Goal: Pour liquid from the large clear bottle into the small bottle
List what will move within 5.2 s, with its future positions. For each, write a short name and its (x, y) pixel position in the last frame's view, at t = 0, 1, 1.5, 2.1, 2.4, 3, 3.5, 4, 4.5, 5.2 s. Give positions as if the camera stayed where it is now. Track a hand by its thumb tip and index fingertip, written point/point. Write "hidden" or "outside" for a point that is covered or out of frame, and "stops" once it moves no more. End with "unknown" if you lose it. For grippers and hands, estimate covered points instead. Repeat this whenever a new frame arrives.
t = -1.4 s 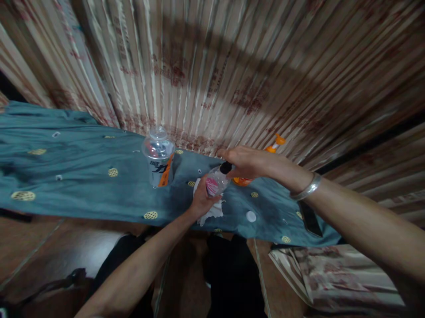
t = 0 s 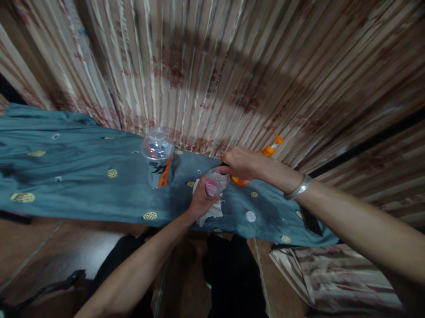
small clear bottle with pink label: (215, 183) (215, 183) (214, 183) (215, 182) (214, 183) (214, 184) (212, 184) (193, 177) (196, 181) (205, 181)
black pump cap: (224, 164) (224, 165) (224, 167) (223, 167) (222, 167) (225, 168) (218, 172) (196, 158) (199, 162) (211, 165)
white tissue: (212, 211) (212, 211) (212, 211) (212, 211) (212, 211) (212, 211) (212, 211) (202, 207) (211, 193) (229, 161)
left hand: (219, 197)/(210, 176) (219, 197)/(210, 176) (219, 196)/(210, 176) (219, 197)/(210, 176) (219, 197)/(211, 176) (213, 196)/(209, 176) (216, 194)/(210, 178) (200, 184)/(190, 172) (204, 187)/(193, 174) (211, 187)/(204, 175)
right hand: (219, 171)/(224, 167) (220, 172)/(226, 167) (220, 174)/(223, 166) (220, 174)/(223, 168) (219, 173)/(224, 168) (224, 174)/(224, 165) (234, 170)/(232, 164) (194, 207)/(202, 184) (214, 196)/(207, 191) (218, 181)/(216, 165)

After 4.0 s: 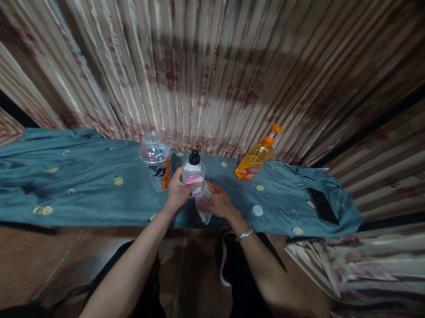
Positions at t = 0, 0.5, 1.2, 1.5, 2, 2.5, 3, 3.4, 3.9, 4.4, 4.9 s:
small clear bottle with pink label: (194, 177) (198, 180) (206, 179) (209, 179) (216, 184) (212, 179) stops
black pump cap: (195, 157) (198, 161) (210, 163) (215, 163) (221, 166) (217, 164) (216, 162) (216, 164) (212, 166) (209, 167) (215, 168)
white tissue: (204, 205) (212, 190) (221, 155) (230, 159) (229, 156) (235, 162) (235, 163) (227, 196) (225, 175) (228, 186) (228, 182)
left hand: (201, 182)/(190, 172) (205, 185)/(194, 174) (213, 185)/(205, 174) (214, 190)/(202, 170) (214, 193)/(207, 172) (217, 189)/(211, 175) (218, 187)/(209, 177) (221, 190)/(211, 176) unknown
right hand: (199, 206)/(205, 182) (218, 193)/(211, 189) (217, 178)/(215, 162) (214, 182)/(222, 165) (213, 178)/(221, 164) (216, 185)/(226, 167) (216, 185)/(225, 168) (230, 179)/(219, 173) (206, 191)/(219, 170) (219, 173)/(211, 179) (225, 169)/(213, 172)

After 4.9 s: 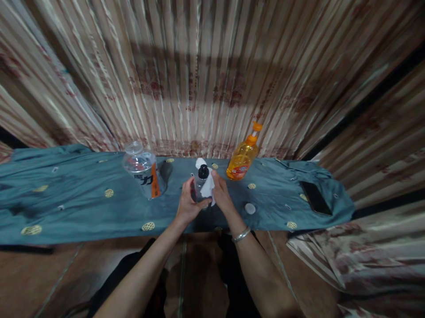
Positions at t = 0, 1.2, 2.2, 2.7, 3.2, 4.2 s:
small clear bottle with pink label: (201, 185) (193, 190) (183, 189) (177, 189) (175, 186) (194, 189)
black pump cap: (203, 171) (194, 172) (175, 171) (163, 170) (162, 168) (193, 174)
white tissue: (208, 185) (206, 207) (201, 199) (197, 199) (192, 209) (206, 197)
left hand: (210, 199)/(196, 178) (195, 201)/(183, 178) unknown
right hand: (212, 172)/(202, 175) (201, 187)/(194, 189) (199, 181)/(194, 190) (193, 182)/(188, 193) (191, 190)/(183, 202) (203, 176)/(195, 185)

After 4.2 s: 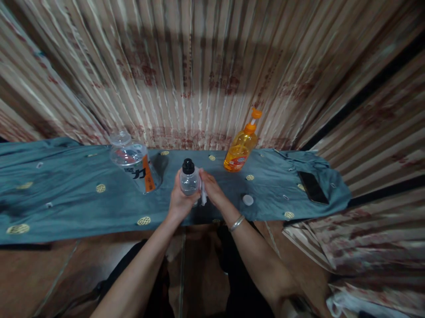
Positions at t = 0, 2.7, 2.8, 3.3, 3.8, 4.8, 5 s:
small clear bottle with pink label: (190, 182) (245, 165) (246, 165) (244, 166) (233, 170) stops
black pump cap: (189, 166) (252, 145) stops
white tissue: (203, 190) (195, 189) (195, 189) (195, 189) (191, 180) (191, 187) (191, 187)
right hand: (199, 168)/(191, 178) (242, 176)/(246, 169) (242, 176)/(247, 168) (234, 185)/(235, 182) (193, 195)/(188, 184) (213, 188)/(214, 181) (239, 197)/(243, 187)

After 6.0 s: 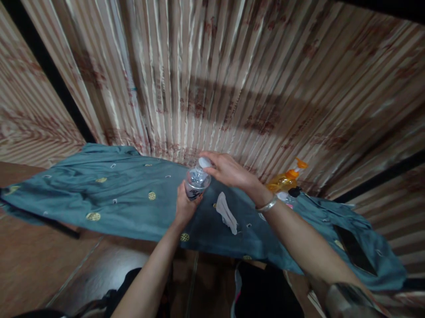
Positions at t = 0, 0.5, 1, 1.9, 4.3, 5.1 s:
white tissue: (226, 213) (226, 213) (226, 213) (226, 213) (236, 195) (223, 217)
large clear bottle with orange label: (197, 181) (202, 186) (202, 187) (203, 187) (221, 196) (215, 193)
white bottle cap: (205, 163) (209, 172) (209, 174) (211, 172) (225, 178) (218, 174)
left hand: (200, 195)/(188, 179) (203, 199)/(192, 181) (203, 200)/(193, 182) (206, 201)/(193, 180) (225, 207)/(215, 191) (222, 205)/(208, 195)
right hand: (206, 170)/(197, 159) (210, 179)/(206, 173) (208, 181)/(208, 174) (222, 197)/(225, 186) (240, 192)/(233, 183) (227, 199)/(219, 200)

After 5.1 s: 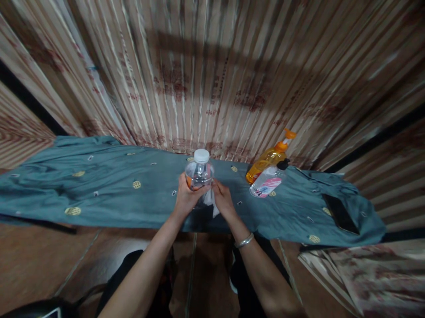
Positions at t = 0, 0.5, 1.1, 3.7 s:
white tissue: (211, 199) (212, 193) (218, 172) (201, 211)
large clear bottle with orange label: (199, 175) (202, 175) hidden (184, 175)
white bottle cap: (201, 155) (202, 154) hidden (174, 140)
right hand: (213, 180)/(205, 182) (216, 177)/(208, 173) (221, 170)/(214, 162) (200, 189)/(191, 201)

